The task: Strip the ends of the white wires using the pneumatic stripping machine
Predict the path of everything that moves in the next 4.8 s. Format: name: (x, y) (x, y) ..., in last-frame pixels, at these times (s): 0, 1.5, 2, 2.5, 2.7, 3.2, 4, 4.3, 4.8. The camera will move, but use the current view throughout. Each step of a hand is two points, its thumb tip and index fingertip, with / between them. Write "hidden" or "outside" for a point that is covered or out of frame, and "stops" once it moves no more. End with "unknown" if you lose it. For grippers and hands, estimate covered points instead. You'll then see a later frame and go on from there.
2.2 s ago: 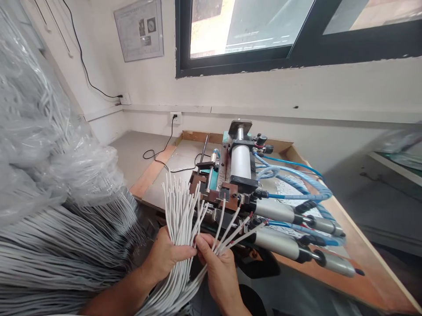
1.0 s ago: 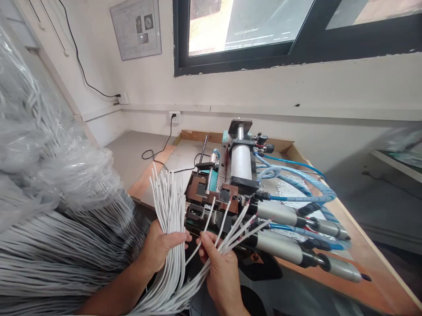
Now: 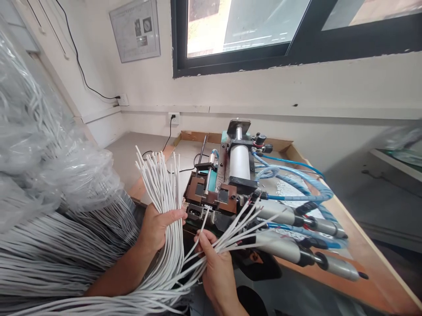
bundle of white wires: (169, 211) (180, 214) (178, 225) (178, 230) (181, 238) (178, 232) (176, 239) (177, 240) (173, 232)
small bunch of stripped white wires: (220, 245) (222, 244) (223, 253) (216, 246) (218, 247) (221, 241) (222, 252) (220, 244) (222, 249)
left hand: (185, 211)/(182, 206) (194, 212)/(189, 208) (190, 229)/(187, 225) (192, 234)/(192, 231) (198, 249)/(201, 243) (191, 239)/(189, 233) (191, 246)/(187, 240) (193, 248)/(190, 239) (190, 240)/(188, 235)
right hand: (201, 233)/(198, 235) (200, 230)/(196, 232) (200, 239)/(197, 246) (199, 234)/(197, 242) (198, 236)/(195, 240) (204, 227)/(201, 229) (204, 239)/(201, 242) (203, 233)/(197, 237) (201, 236)/(198, 234)

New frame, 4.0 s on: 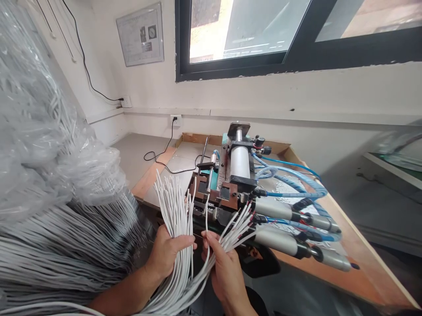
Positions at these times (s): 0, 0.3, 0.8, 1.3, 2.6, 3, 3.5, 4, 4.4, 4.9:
bundle of white wires: (181, 232) (181, 233) (178, 226) (180, 223) (179, 219) (177, 218) (175, 214) (170, 223) (162, 221) (180, 226)
small bunch of stripped white wires: (224, 244) (222, 237) (224, 241) (220, 231) (225, 241) (226, 240) (225, 253) (218, 283) (228, 294) (235, 285)
left hand: (195, 238)/(191, 233) (197, 240)/(194, 232) (194, 232)/(192, 228) (195, 229)/(192, 224) (192, 223)/(189, 218) (191, 222)/(188, 216) (188, 214)/(189, 213) (177, 222)/(176, 213) (172, 216)/(171, 219) (194, 228)/(194, 226)
right hand: (207, 232)/(204, 236) (206, 227)/(200, 230) (204, 229)/(201, 228) (203, 223)/(196, 224) (205, 230)/(203, 234) (206, 228)/(205, 232) (204, 243)/(201, 249) (195, 275)/(193, 278) (206, 280)/(203, 285) (213, 273)/(207, 278)

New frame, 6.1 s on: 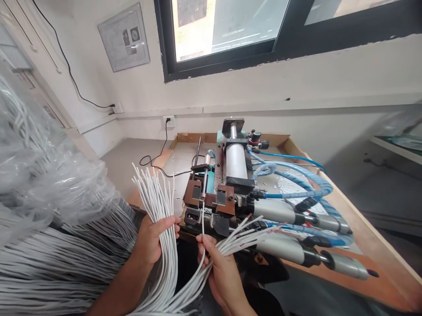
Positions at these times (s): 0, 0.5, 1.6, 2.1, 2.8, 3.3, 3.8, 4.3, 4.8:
bundle of white wires: (165, 219) (179, 237) (196, 303) (183, 286) (172, 269) (165, 229) (169, 223) (180, 249) (171, 243)
small bunch of stripped white wires: (223, 248) (220, 274) hidden hidden hidden hidden hidden hidden hidden
small bunch of stripped white wires: hidden hidden outside (206, 294) (191, 285) (205, 248) (201, 239) (200, 239) (201, 249)
left hand: (176, 217)/(176, 218) (195, 241)/(192, 236) outside (207, 306)/(204, 297) (193, 276)/(190, 264) (181, 226)/(180, 224) (183, 221)/(183, 217) (197, 258)/(197, 246) (186, 246)/(182, 238)
right hand: (204, 235)/(197, 239) (198, 266)/(191, 272) outside (226, 284)/(218, 295) (206, 298)/(195, 292) (202, 247)/(195, 247) (200, 236)/(193, 246) (204, 237)/(194, 240) (199, 240)/(194, 245)

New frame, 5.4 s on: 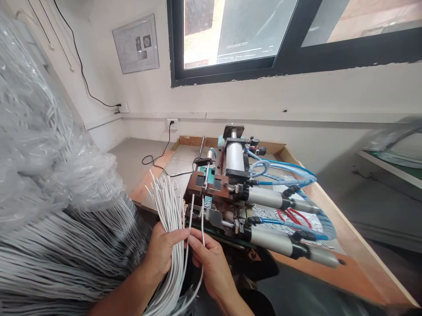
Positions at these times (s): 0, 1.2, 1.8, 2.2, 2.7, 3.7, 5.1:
bundle of white wires: (174, 228) (178, 227) (177, 222) (176, 221) (176, 210) (177, 225) (179, 230)
small bunch of stripped white wires: (203, 240) (210, 238) (211, 237) (207, 242) (216, 238) stops
left hand: (189, 231)/(186, 227) (193, 229)/(191, 227) (190, 223)/(186, 220) (189, 223)/(187, 216) (188, 209)/(185, 207) (191, 226)/(191, 226) (194, 236)/(191, 231)
right hand: (191, 236)/(186, 232) (201, 227)/(197, 230) (203, 224)/(202, 229) (189, 234)/(188, 243) (203, 224)/(200, 228) (203, 226)/(200, 231) (200, 229)/(196, 237)

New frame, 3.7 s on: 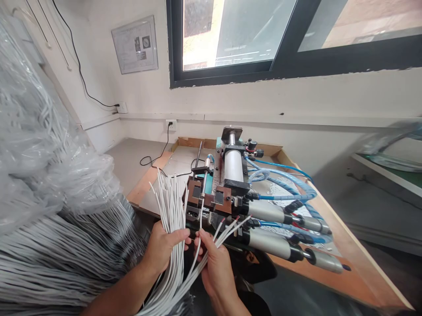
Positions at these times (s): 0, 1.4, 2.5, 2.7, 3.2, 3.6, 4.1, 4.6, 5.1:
bundle of white wires: (175, 228) (176, 233) (161, 221) (162, 222) (165, 221) (167, 221) (166, 224) stops
small bunch of stripped white wires: (215, 243) (213, 242) (214, 277) (216, 266) (218, 254) (218, 247) (217, 250) (219, 251) (219, 283)
left hand: (189, 230)/(189, 230) (191, 239)/(189, 234) (176, 219)/(176, 219) (175, 230)/(174, 227) (178, 221)/(179, 224) (181, 223)/(181, 225) (181, 225)/(181, 227) (181, 228)/(181, 227) (182, 223)/(181, 221)
right hand: (201, 229)/(197, 234) (198, 232)/(193, 240) (194, 267)/(194, 280) (197, 261)/(198, 273) (199, 243)/(196, 252) (201, 235)/(198, 244) (200, 237)/(198, 246) (202, 238)/(198, 247) (199, 272)/(197, 285)

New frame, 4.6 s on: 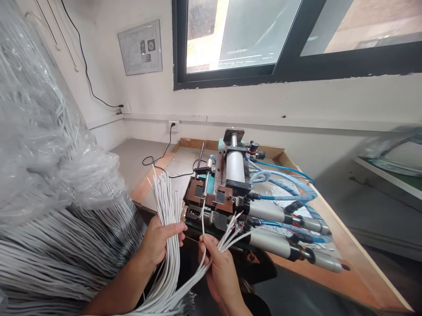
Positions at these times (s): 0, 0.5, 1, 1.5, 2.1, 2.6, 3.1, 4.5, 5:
bundle of white wires: (171, 223) (170, 221) (170, 234) (162, 228) (166, 257) (172, 250) (177, 233) stops
small bunch of stripped white wires: (222, 248) (221, 278) (220, 299) (216, 303) hidden hidden hidden hidden hidden
small bunch of stripped white wires: hidden hidden hidden hidden hidden (193, 243) (202, 234) (209, 239) (208, 237)
left hand: (185, 224)/(184, 223) (186, 219)/(184, 218) (184, 236)/(185, 235) (176, 228)/(174, 227) (181, 267)/(174, 256) (186, 255)/(183, 244) (191, 237)/(184, 231) (190, 236)/(187, 231) (192, 236)/(187, 229)
right hand: (204, 234)/(201, 244) (201, 266)/(200, 280) (198, 285)/(199, 303) (220, 290)/(222, 293) (152, 301)/(154, 307) (191, 246)/(185, 250) (201, 230)/(196, 237) (200, 228)/(196, 232) (199, 223)/(194, 230)

